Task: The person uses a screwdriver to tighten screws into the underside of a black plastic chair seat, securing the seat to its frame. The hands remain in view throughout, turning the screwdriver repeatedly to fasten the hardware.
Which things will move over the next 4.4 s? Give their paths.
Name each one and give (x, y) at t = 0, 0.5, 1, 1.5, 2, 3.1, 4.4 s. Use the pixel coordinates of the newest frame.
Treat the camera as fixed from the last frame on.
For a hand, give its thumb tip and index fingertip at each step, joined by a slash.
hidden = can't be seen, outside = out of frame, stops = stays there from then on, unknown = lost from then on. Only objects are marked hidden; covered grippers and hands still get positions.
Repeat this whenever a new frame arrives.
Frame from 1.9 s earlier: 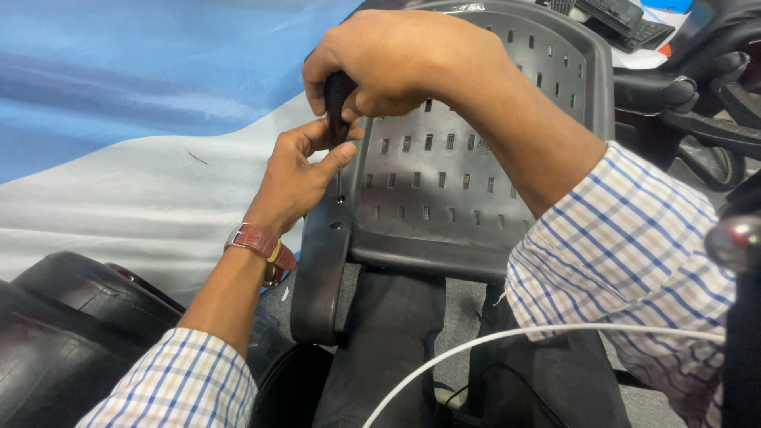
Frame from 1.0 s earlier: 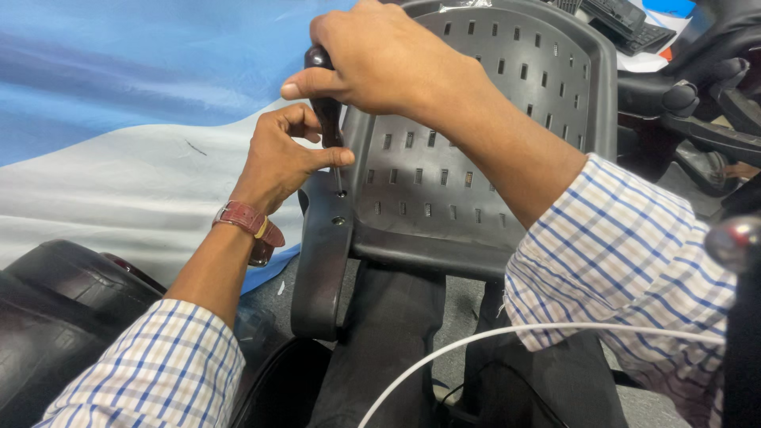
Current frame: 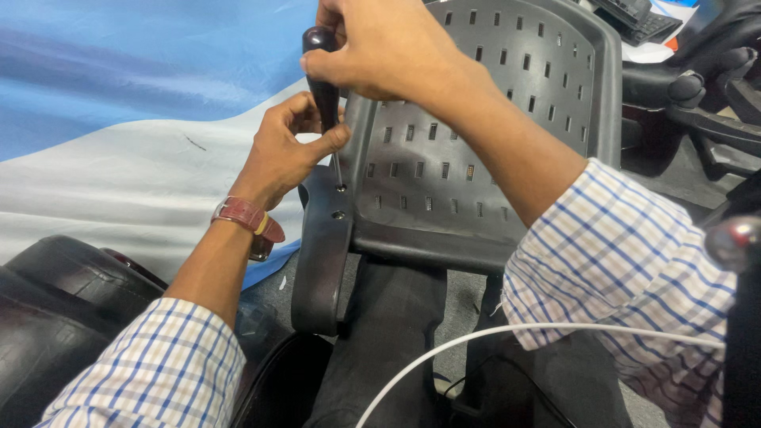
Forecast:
black-handled screwdriver: (328, 105) (327, 116) (342, 120) (341, 120) (342, 121) (325, 111) (334, 90)
left hand: (355, 136)/(336, 120) (362, 152)/(328, 139) (352, 148)/(343, 125) (351, 151)/(353, 136) (319, 187)/(327, 164) (322, 174)/(332, 195) (320, 172)/(335, 187)
right hand: (321, 63)/(339, 41) (297, 87)/(329, 54) (310, 95)/(320, 46) (339, 110)/(325, 104) (347, 101)/(328, 96) (307, 77)/(307, 37) (316, 72)/outside

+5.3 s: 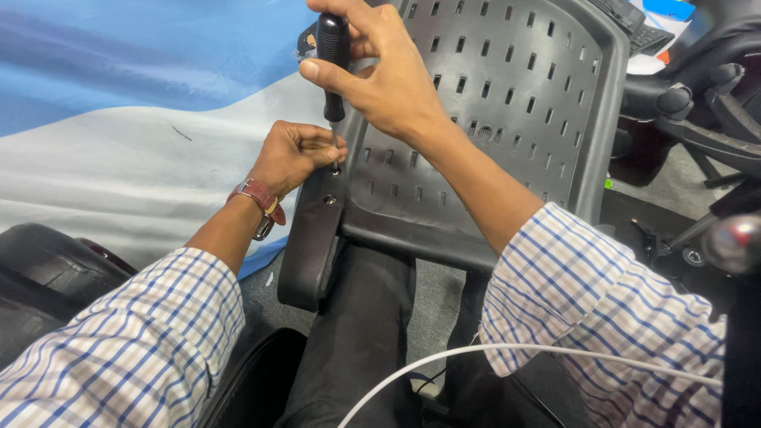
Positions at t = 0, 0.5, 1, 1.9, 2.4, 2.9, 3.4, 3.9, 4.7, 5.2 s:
black-handled screwdriver: (334, 93) (349, 103) (330, 88) (341, 102) (342, 103) (343, 95) (329, 89) (331, 91) (335, 93) (336, 98)
left hand: (339, 152)/(344, 142) (337, 152)/(350, 142) (336, 150)/(340, 145) (346, 151)/(340, 133) (349, 152)/(339, 141) (342, 146)/(352, 133) (343, 141)/(332, 130) (345, 133)/(350, 122) (348, 130)/(350, 117) (355, 137)/(354, 91)
right hand: (310, 74)/(321, 6) (311, 63)/outside (308, 64)/(342, 22) (311, 72)/(319, 7) (314, 77)/(313, 14) (322, 62)/outside (312, 53)/(328, 30) (308, 46)/(317, 37) (315, 50)/(332, 52) (326, 53)/(346, 62)

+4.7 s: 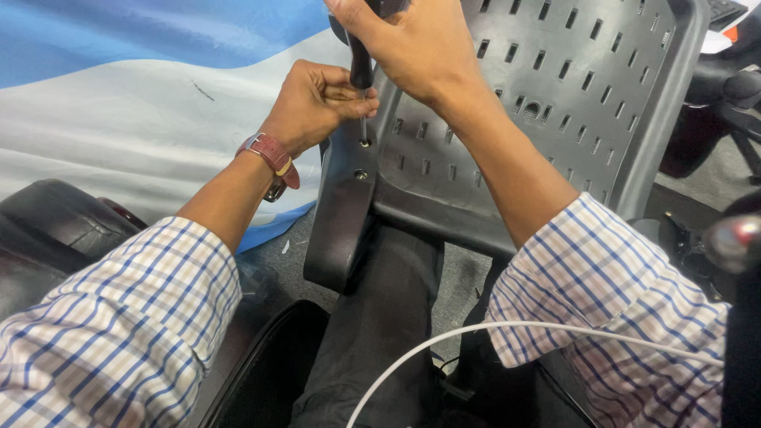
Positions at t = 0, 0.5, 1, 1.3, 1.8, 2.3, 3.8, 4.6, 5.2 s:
black-handled screwdriver: (360, 63) (361, 69) (359, 67) (365, 68) (367, 79) (369, 94) (371, 96) (364, 93) (360, 104)
left hand: (371, 105)/(374, 92) (378, 113)/(380, 63) (395, 110)/(345, 76) (400, 107)/(389, 76) (399, 107)/(397, 95) (389, 114)/(384, 83) (385, 129)/(386, 120) (389, 136)/(384, 129) (381, 146)/(384, 131)
right hand: (343, 11)/(360, 15) (354, 16)/(375, 28) (343, 6)/(374, 15) (343, 16)/outside (346, 18)/(387, 2) (357, 54)/(385, 54) (349, 76)/(368, 57) (356, 61)/(395, 69) (362, 80)/(368, 54)

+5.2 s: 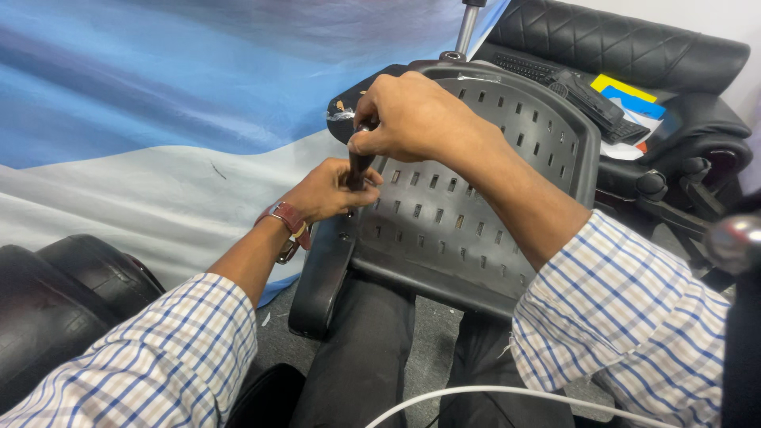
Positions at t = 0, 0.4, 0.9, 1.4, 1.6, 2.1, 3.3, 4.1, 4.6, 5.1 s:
black-handled screwdriver: (358, 163) (364, 156) (364, 158) (362, 161) (360, 166) (362, 188) (357, 181) (353, 167) (358, 169) (358, 163)
left hand: (374, 199)/(377, 187) (345, 203)/(357, 189) (350, 215)/(358, 205) (347, 219)/(357, 212) (348, 222)/(356, 215) (346, 222)/(355, 216) (365, 206)/(371, 195) (362, 207)/(346, 178) (361, 208)/(351, 185) (354, 192)/(360, 166)
right hand: (362, 144)/(368, 124) (370, 127)/(377, 104) (373, 93)/(389, 90) (363, 101)/(383, 103) (355, 110)/(381, 107) (349, 154)/(405, 180) (340, 166)/(381, 153) (338, 139)/(362, 115) (349, 142)/(379, 121) (366, 144)/(353, 122)

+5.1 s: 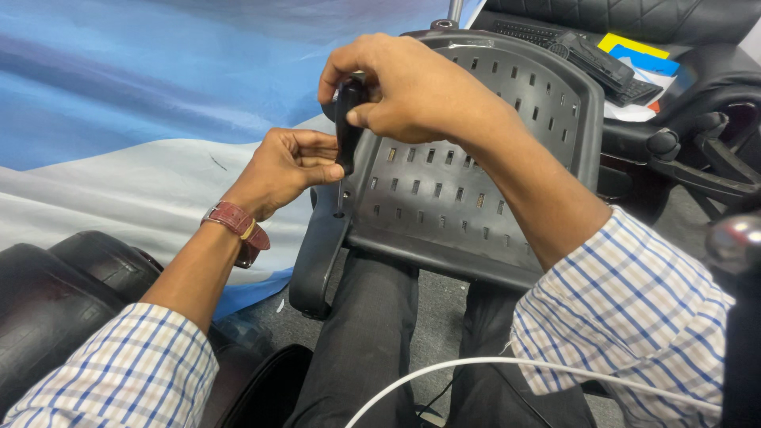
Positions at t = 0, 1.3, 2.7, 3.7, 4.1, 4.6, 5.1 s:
black-handled screwdriver: (346, 143) (342, 140) (324, 137) (336, 133) (318, 136) (332, 134) (339, 132)
left hand: (345, 174)/(351, 146) (353, 169)/(343, 144) (343, 173)/(348, 148) (341, 161)/(353, 137) (356, 171)/(331, 144) (343, 159)/(342, 139) (349, 160)/(346, 136)
right hand: (350, 121)/(334, 98) (343, 104)/(321, 79) (315, 117)/(300, 67) (324, 112)/(306, 59) (304, 117)/(299, 57) (330, 101)/(308, 55) (333, 103)/(311, 50)

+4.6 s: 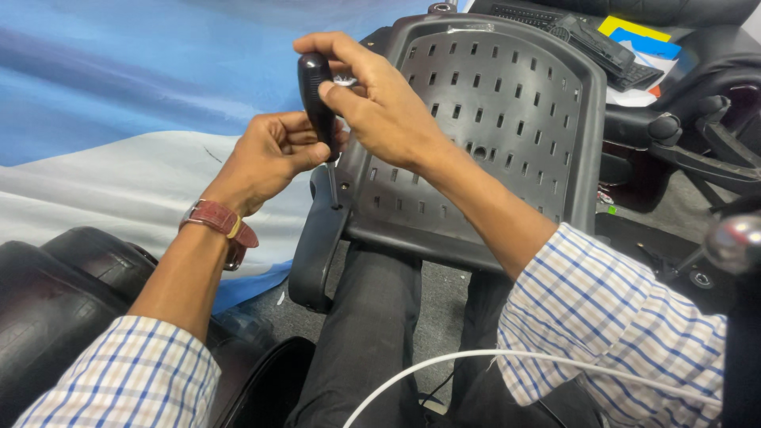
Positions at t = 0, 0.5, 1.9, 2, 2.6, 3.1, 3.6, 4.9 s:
left hand: (337, 152)/(335, 130) (343, 153)/(339, 128) (357, 161)/(335, 129) (356, 153)/(350, 115) (339, 151)/(343, 118) (350, 143)/(343, 116) (336, 155)/(325, 133) (339, 145)/(320, 136)
right hand: (319, 91)/(295, 42) (323, 94)/(298, 37) (296, 96)/(301, 43) (317, 87)/(311, 41) (317, 80)/(320, 37) (303, 100)/(303, 48) (295, 117)/(327, 55) (280, 116)/(309, 64)

